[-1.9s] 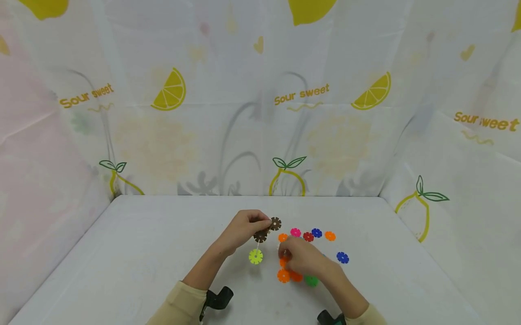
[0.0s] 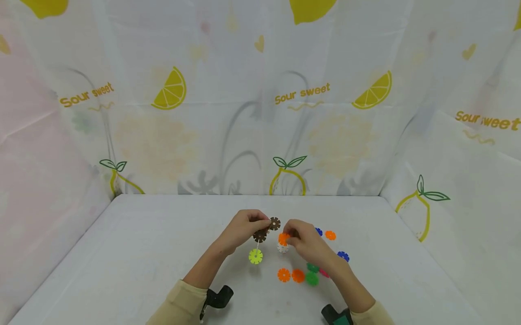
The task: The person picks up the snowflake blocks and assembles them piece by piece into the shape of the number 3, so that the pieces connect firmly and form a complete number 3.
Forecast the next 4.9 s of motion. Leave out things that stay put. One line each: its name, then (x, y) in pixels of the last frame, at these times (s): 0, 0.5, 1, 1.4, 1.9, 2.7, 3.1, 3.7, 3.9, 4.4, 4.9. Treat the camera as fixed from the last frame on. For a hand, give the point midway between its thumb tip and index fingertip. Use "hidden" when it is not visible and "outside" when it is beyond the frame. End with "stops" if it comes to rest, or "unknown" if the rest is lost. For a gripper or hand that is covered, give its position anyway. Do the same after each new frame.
orange snowflake block: (284, 239) (286, 232) (287, 226) (287, 225) (287, 226) (286, 229) (286, 229) (285, 227) (285, 228) (284, 226) (280, 224)
right hand: (281, 240) (283, 232) (285, 227) (284, 227) (284, 230) (285, 232) (285, 232) (283, 231) (282, 231) (281, 230) (291, 229)

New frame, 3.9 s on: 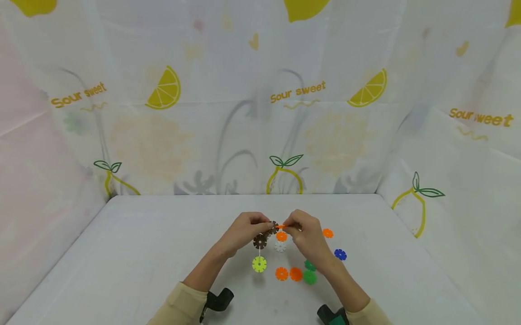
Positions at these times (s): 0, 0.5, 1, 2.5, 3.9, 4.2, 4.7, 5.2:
orange snowflake block: (282, 227) (281, 225) (277, 223) (275, 221) (275, 220) (274, 221) (275, 220) (273, 217)
light blue snowflake block: hidden hidden (318, 256) (313, 254) (286, 217) (282, 218) (282, 216) (281, 213)
left hand: (268, 228) (267, 228) (264, 225) (261, 224) (261, 223) stops
right hand: (279, 230) (278, 229) (288, 228) (310, 251) (284, 217) (279, 218) (279, 216) (280, 212)

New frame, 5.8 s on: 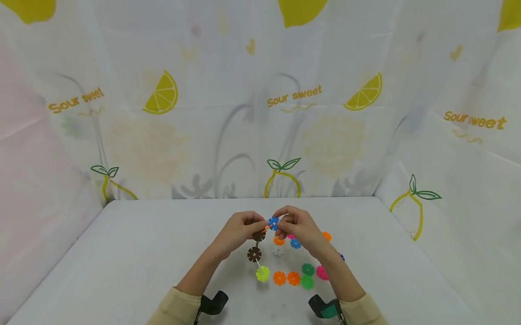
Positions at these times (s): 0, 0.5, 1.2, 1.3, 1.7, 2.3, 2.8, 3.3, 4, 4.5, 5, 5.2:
brown and yellow snowflake block chain: (254, 255) (253, 257) (248, 256) (248, 256) (249, 257) (246, 258) stops
orange snowflake block: (266, 228) (264, 230) (260, 229) (261, 230) (261, 230) (259, 231) stops
light blue snowflake block: (274, 223) (272, 225) (268, 224) (269, 224) (269, 225) (267, 225) stops
white snowflake block: (278, 251) (278, 251) (278, 251) (278, 251) (280, 251) (282, 251) (280, 233) (277, 227) (273, 227) stops
right hand: (271, 222) (269, 224) (274, 235) (272, 241) (271, 254) (278, 249) (277, 231) (274, 227) (269, 228) stops

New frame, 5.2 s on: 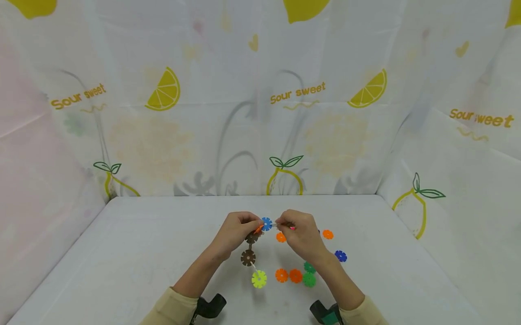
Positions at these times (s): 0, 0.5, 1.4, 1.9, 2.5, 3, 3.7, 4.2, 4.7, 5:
white snowflake block: (275, 225) (275, 224) (274, 224) (272, 223) (271, 220) (271, 220) (270, 220) stops
light blue snowflake block: (296, 241) (296, 241) (296, 241) (296, 241) (296, 241) (295, 248) (292, 253) (289, 245) (285, 233) (285, 227)
right hand: (272, 227) (272, 228) (270, 225) (273, 224) (288, 241) (292, 250) (290, 251) (284, 244) (282, 234) (282, 228)

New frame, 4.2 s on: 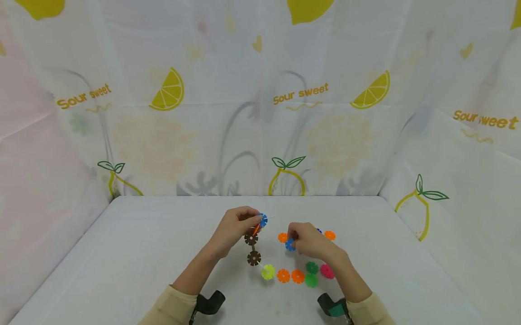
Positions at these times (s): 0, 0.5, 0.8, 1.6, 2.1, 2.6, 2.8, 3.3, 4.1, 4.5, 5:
light blue snowflake block: (291, 245) (287, 234) (287, 227) (286, 219) (284, 219) (284, 218) (284, 218) (284, 219) (284, 220) stops
right hand: (286, 245) (284, 234) (284, 228) (282, 219) (281, 218) (281, 218) (282, 219) (280, 219) (280, 220) stops

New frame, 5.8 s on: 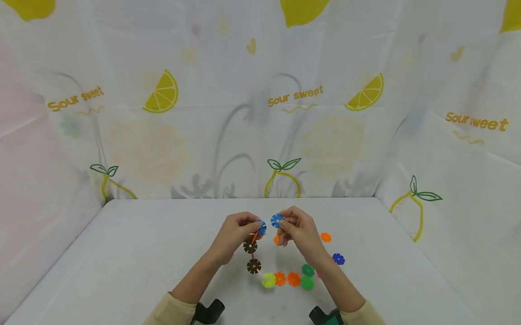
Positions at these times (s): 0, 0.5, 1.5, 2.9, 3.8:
brown and yellow snowflake block chain: (254, 266) (255, 270) (255, 277) (250, 274) (250, 276)
orange snowflake block: (254, 237) (252, 243) (248, 250) (242, 246) (243, 248)
light blue snowflake block: (261, 228) (258, 234) (251, 239) (244, 235) (246, 237)
white snowflake block: (268, 223) (265, 228) (259, 232) (253, 228) (254, 230)
light blue snowflake block: (277, 220) (272, 223) (267, 226) (260, 221) (262, 224)
orange snowflake block: (280, 279) (280, 279) (280, 279) (280, 281) (277, 257)
right hand: (272, 220) (271, 224) (267, 228) (275, 284) (275, 258)

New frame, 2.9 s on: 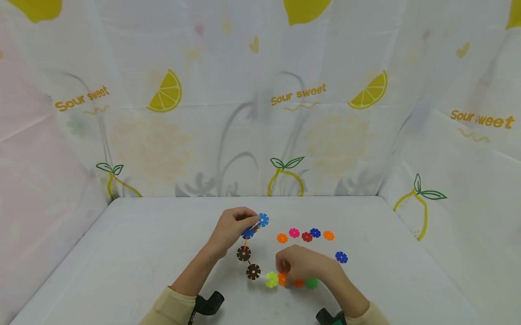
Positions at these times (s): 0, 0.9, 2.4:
orange snowflake block: (282, 279) (280, 255) (279, 228)
right hand: (277, 282) (278, 256) (276, 234)

